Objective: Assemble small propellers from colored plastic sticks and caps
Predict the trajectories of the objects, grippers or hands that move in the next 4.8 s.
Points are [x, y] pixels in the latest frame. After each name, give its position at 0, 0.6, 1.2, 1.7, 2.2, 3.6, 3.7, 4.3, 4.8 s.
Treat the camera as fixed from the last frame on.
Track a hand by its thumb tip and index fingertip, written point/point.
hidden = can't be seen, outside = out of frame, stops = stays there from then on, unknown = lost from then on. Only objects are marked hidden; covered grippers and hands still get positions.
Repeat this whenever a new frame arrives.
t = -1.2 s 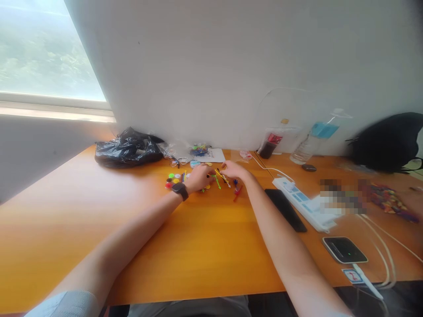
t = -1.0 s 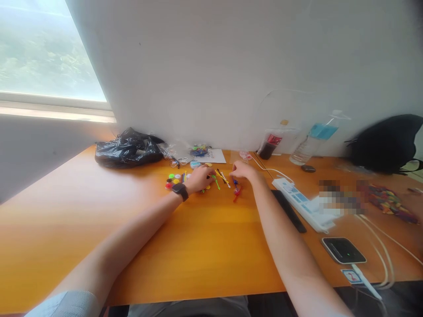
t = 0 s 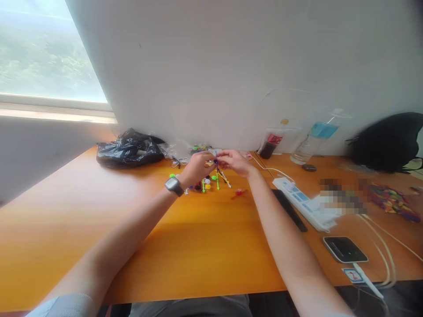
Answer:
blue plastic stick: [216, 160] [220, 171] [223, 182] [223, 182] [223, 182] [223, 182] [223, 182] hidden hidden
red plastic stick: [238, 194] [238, 194] [237, 194] [232, 190] [230, 180] [220, 160] [219, 162] [220, 182] hidden
left hand: [215, 164]/[219, 162] [216, 176]/[218, 175] [216, 187]/[216, 187] [214, 184]/[216, 183] [219, 179]/[221, 177] [219, 166]/[222, 162] [218, 167]/[220, 164] [217, 190]/[219, 190] [216, 187]/[216, 188]
right hand: [216, 159]/[216, 158] [217, 169]/[218, 172] [242, 197]/[239, 188] [232, 195]/[238, 190] [232, 183]/[234, 183] [218, 161]/[218, 162] [215, 163]/[217, 164] [219, 173]/[222, 170] [218, 179]/[219, 174]

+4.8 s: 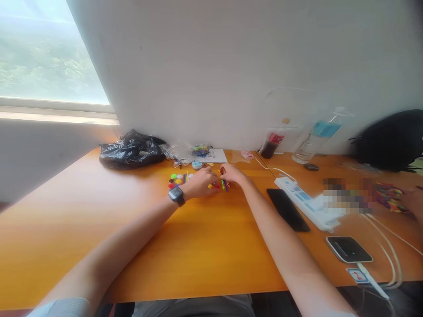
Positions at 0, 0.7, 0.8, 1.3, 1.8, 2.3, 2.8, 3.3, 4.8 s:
small clear plastic bag: [201, 151] [201, 151] [201, 151] [201, 151] [201, 151] [201, 151] [201, 151] [199, 152] [232, 173]
left hand: [217, 186]/[218, 188] [188, 177]/[189, 167] [191, 182]/[193, 169] [196, 186]/[202, 174] [193, 186]/[198, 175] [186, 186]/[192, 175] [185, 184]/[188, 171] [166, 165]/[173, 166] [217, 152]/[212, 166]
right hand: [220, 179]/[221, 174] [210, 175]/[209, 169] [207, 179]/[207, 170] [204, 183]/[203, 173] [198, 185]/[199, 174] [190, 184]/[192, 174] [192, 180]/[194, 170] [206, 159]/[200, 157] [239, 175]/[239, 172]

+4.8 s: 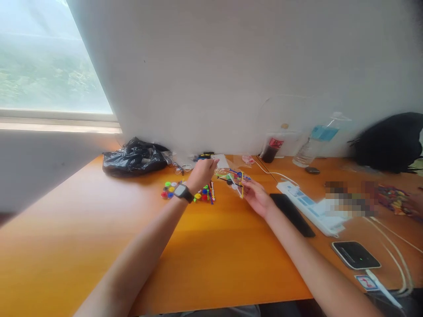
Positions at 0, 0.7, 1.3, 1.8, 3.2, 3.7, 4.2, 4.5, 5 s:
small clear plastic bag: [234, 180] [239, 181] [247, 162] hidden [237, 164] stops
green plastic stick: hidden hidden [220, 187] [220, 187] [236, 177] [233, 178] [234, 176] [231, 183] [228, 192]
right hand: [241, 182]/[241, 178] [254, 171]/[249, 170] [256, 150]/[254, 153] [239, 144]/[235, 139] [237, 181]/[234, 179] [235, 180]/[233, 177] [232, 180]/[228, 177] [232, 184]/[226, 180] [239, 186]/[236, 187]

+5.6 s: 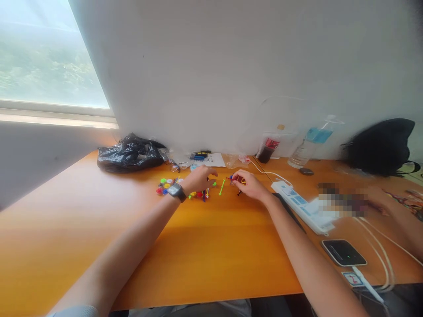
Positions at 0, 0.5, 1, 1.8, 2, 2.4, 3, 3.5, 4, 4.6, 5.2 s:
red plastic stick: [235, 180] [223, 179] [222, 184] [221, 190] hidden hidden hidden [228, 189] stops
blue plastic stick: [235, 177] [235, 177] [235, 177] [235, 177] [235, 177] [235, 177] [235, 177] [233, 172] [231, 167] [225, 177] [226, 182]
left hand: [213, 180]/[217, 177] [224, 182]/[223, 181] [223, 188]/[223, 187] [219, 197]/[220, 197] [218, 198]/[217, 198] [213, 189]/[214, 190] [219, 190]/[215, 186] [220, 186]/[217, 181] [216, 171]/[221, 168] [224, 178]/[229, 177] [225, 185]/[228, 186]
right hand: [235, 182]/[234, 182] [223, 179]/[224, 178] [221, 182]/[220, 179] [228, 182]/[230, 174] [226, 185]/[226, 182] [227, 189]/[225, 190] [235, 194]/[232, 194] [238, 179]/[232, 179] [234, 171]/[233, 166] [227, 172]/[225, 174] [226, 180]/[224, 179]

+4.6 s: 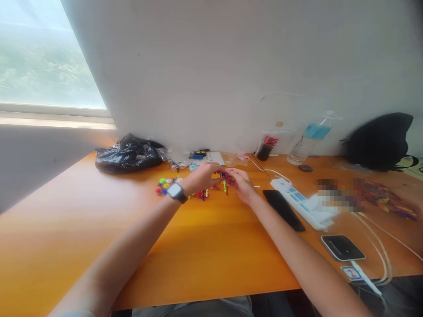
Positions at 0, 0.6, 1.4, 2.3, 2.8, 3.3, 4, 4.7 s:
blue plastic stick: [223, 175] [224, 180] [230, 179] [233, 183] [233, 185] stops
yellow plastic stick: [242, 179] [242, 179] [242, 179] [242, 179] [242, 179] [242, 179] [229, 168] [226, 174]
left hand: [223, 177]/[227, 175] [224, 183]/[226, 184] [222, 183]/[221, 184] [217, 195]/[218, 192] [214, 192]/[217, 192] [214, 191]/[216, 190] [225, 175]/[229, 168] [225, 182]/[226, 180]
right hand: [226, 171]/[224, 173] [224, 178]/[222, 178] [228, 178]/[230, 176] [230, 183]/[231, 182] [224, 188]/[223, 189] [243, 178]/[242, 178] [230, 171]/[228, 169] [226, 179]/[226, 178]

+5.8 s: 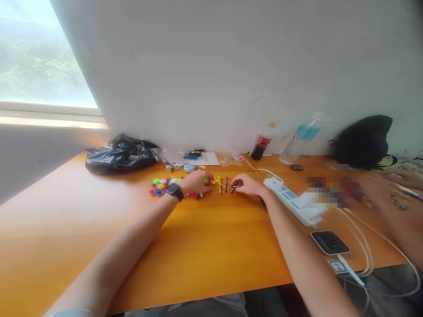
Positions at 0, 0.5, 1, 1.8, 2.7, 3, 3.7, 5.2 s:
black plastic stick: [234, 188] [233, 177] [239, 168] [222, 171] [223, 185] [224, 187] [224, 187] [223, 183]
white plastic stick: [247, 184] [247, 184] [247, 184] [247, 184] [247, 184] [240, 176] [219, 171] hidden
left hand: [212, 188]/[214, 183] [214, 188]/[216, 182] [215, 182]/[217, 174] [221, 173]/[223, 170] [216, 191]/[219, 192] [215, 189]/[214, 190] [219, 176]/[220, 174] [214, 187]/[215, 188]
right hand: [237, 190]/[231, 188] [234, 178]/[233, 179] [237, 167]/[237, 167] [224, 170]/[222, 167] [223, 178]/[224, 178] [240, 176]/[240, 176] [219, 172]/[217, 171] [219, 184]/[224, 183]

